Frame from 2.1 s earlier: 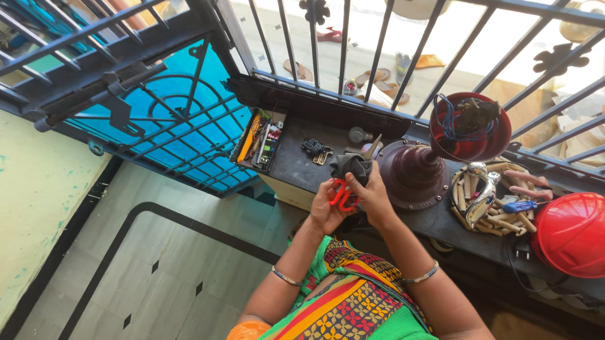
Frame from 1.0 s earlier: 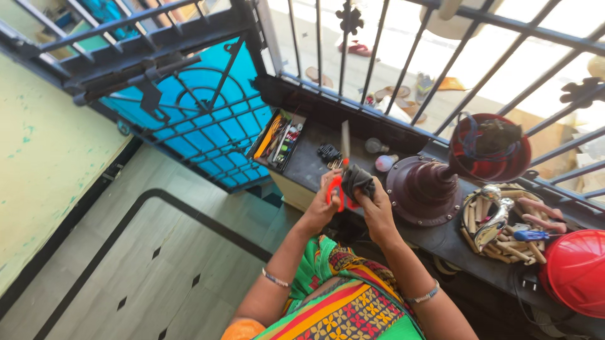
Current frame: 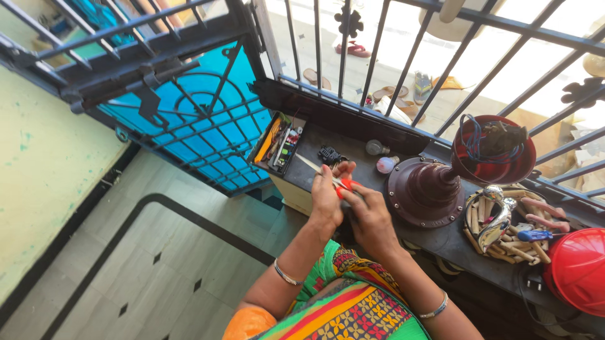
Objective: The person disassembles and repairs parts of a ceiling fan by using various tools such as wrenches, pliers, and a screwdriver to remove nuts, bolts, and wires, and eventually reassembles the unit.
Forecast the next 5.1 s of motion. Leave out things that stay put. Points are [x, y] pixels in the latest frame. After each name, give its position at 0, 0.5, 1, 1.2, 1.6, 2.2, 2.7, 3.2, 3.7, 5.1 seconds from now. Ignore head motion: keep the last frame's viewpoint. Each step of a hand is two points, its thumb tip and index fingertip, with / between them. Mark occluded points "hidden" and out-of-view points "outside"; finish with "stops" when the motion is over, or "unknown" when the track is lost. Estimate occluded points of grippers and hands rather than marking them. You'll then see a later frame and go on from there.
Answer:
red-handled scissors: [333, 179] [344, 190] stops
dark grey cloth: [348, 204] [385, 195] [410, 203] [407, 204] [404, 205] [373, 210] [404, 203] [345, 203] [328, 190] [295, 169]
small black plastic part: [328, 155] [328, 155] [328, 155] [328, 155] [327, 157] [375, 186] [372, 185] [338, 202] [298, 154] [321, 146]
small tan and brass part: [334, 166] [334, 166] [334, 166] [334, 166] [334, 166] [334, 166] [334, 166] [334, 166] [334, 166] [304, 166]
left hand: [325, 165]/[338, 165] [344, 186]/[339, 178] [361, 187]/[358, 186] [344, 172]/[345, 160] [319, 165]/[330, 147] [373, 194]/[380, 186] [360, 182]/[362, 177] [340, 203]/[345, 196] [294, 159]/[295, 151] [302, 161]/[316, 166]
right hand: [350, 212]/[345, 191] [379, 191]/[385, 197] [404, 197]/[410, 197] [400, 199]/[406, 198] [396, 202]/[400, 200] [372, 216]/[379, 195] [401, 203]/[410, 188] [343, 207]/[351, 188] [332, 186]/[337, 182] [299, 164]/[305, 159]

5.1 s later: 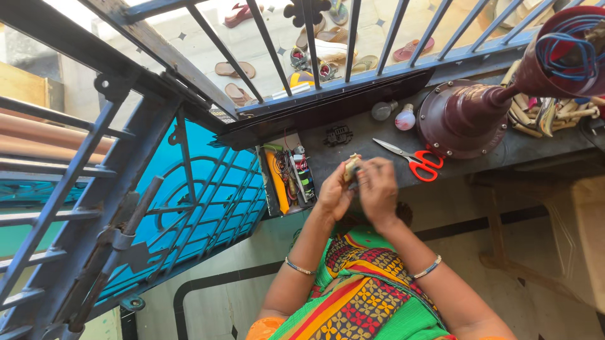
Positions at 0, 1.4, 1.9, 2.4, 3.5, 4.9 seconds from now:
dark grey cloth: [360, 179] [363, 189] [362, 155] [356, 173] [346, 191] [339, 206]
small tan and brass part: [352, 167] [354, 185] [352, 130] stops
thin metal scalpel-like tool: [296, 176] [296, 176] [297, 174] [298, 172] [340, 173] [336, 196]
left hand: [342, 164]/[357, 157] [349, 175]/[352, 171] [297, 171]/[302, 166] [307, 188]/[300, 192] [334, 192]/[335, 193] [324, 185]/[325, 176]
right hand: [360, 172]/[360, 163] [362, 180]/[360, 169] [367, 143]/[371, 139] [350, 170]/[360, 158] [333, 178]/[331, 179] [333, 195]/[335, 202]

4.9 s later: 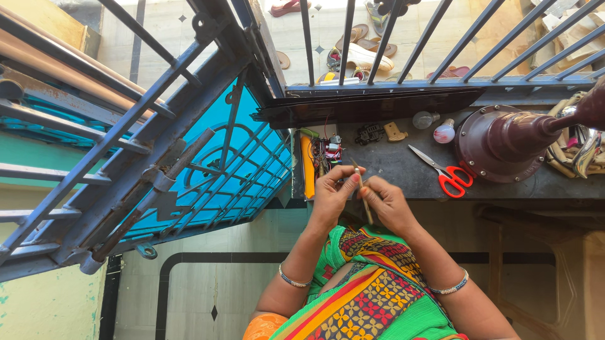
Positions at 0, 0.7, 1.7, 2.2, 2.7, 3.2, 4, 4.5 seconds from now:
dark grey cloth: [367, 201] [363, 194] [386, 168] [400, 171] [405, 175] [427, 167] [471, 177] [506, 194]
thin metal scalpel-like tool: [363, 192] [346, 175] [366, 165] [386, 171] [392, 181] [402, 174] [380, 185] [422, 164]
left hand: [358, 176]/[361, 169] [342, 166]/[345, 163] [369, 168]/[366, 162] [383, 180]/[385, 175] [392, 188]/[391, 182] [390, 195]/[387, 188] [381, 198]/[379, 184] [422, 178]/[416, 166]
right hand: [364, 189]/[364, 196] [352, 197]/[357, 181] [394, 161]/[386, 153] [395, 163]/[387, 162] [408, 165]/[405, 163] [438, 164]/[428, 157] [496, 169]/[481, 164] [530, 182]/[515, 181]

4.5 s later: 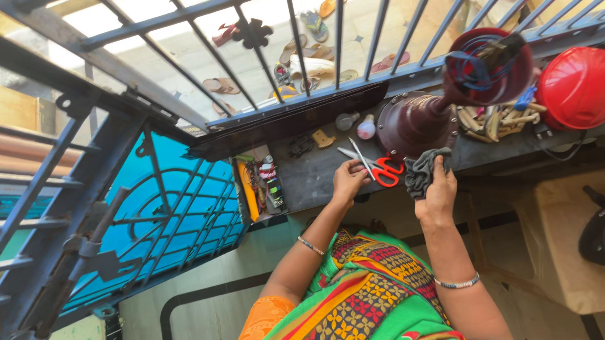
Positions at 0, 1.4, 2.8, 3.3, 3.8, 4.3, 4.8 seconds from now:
dark grey cloth: [424, 171] [311, 201] [318, 175] [344, 161] [326, 170] [343, 176] [374, 132]
thin metal scalpel-like tool: [361, 159] [375, 149] stops
yellow-orange utility knife: [248, 191] [242, 195] [295, 183] [303, 178] [311, 166] [333, 157] [380, 176]
left hand: [365, 171]/[359, 161] [259, 213]/[252, 207] [283, 197]/[279, 180] [285, 156]/[305, 150] [286, 144]/[312, 131] [308, 143]/[329, 121] [362, 147]/[374, 131]
right hand: [440, 154]/[428, 157] [310, 185]/[305, 189] [305, 168]/[303, 162] [342, 159]/[357, 144] [327, 182]/[323, 174] [355, 192]/[341, 180] [379, 147]/[368, 125]

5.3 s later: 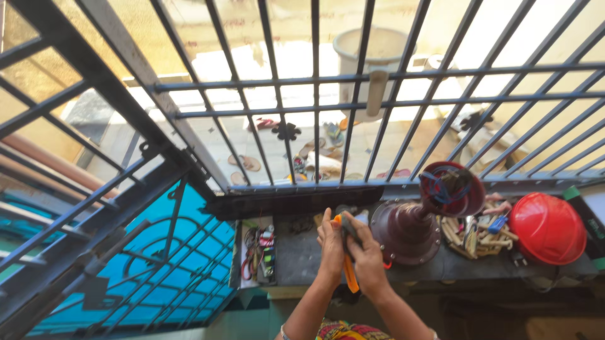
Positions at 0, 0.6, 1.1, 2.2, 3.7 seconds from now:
dark grey cloth: [348, 229] [338, 221] [319, 217] [348, 288] [289, 285]
yellow-orange utility knife: [346, 255] [333, 206] [342, 251] [318, 274] [325, 255]
left hand: [338, 221]/[329, 207] [313, 180]/[324, 159] [309, 215]/[332, 193] [306, 255]/[305, 256] [237, 277]/[229, 278]
right hand: [349, 236]/[346, 214] [346, 231]/[337, 208] [327, 225]/[320, 200] [342, 288]/[344, 278] [289, 292]/[287, 273]

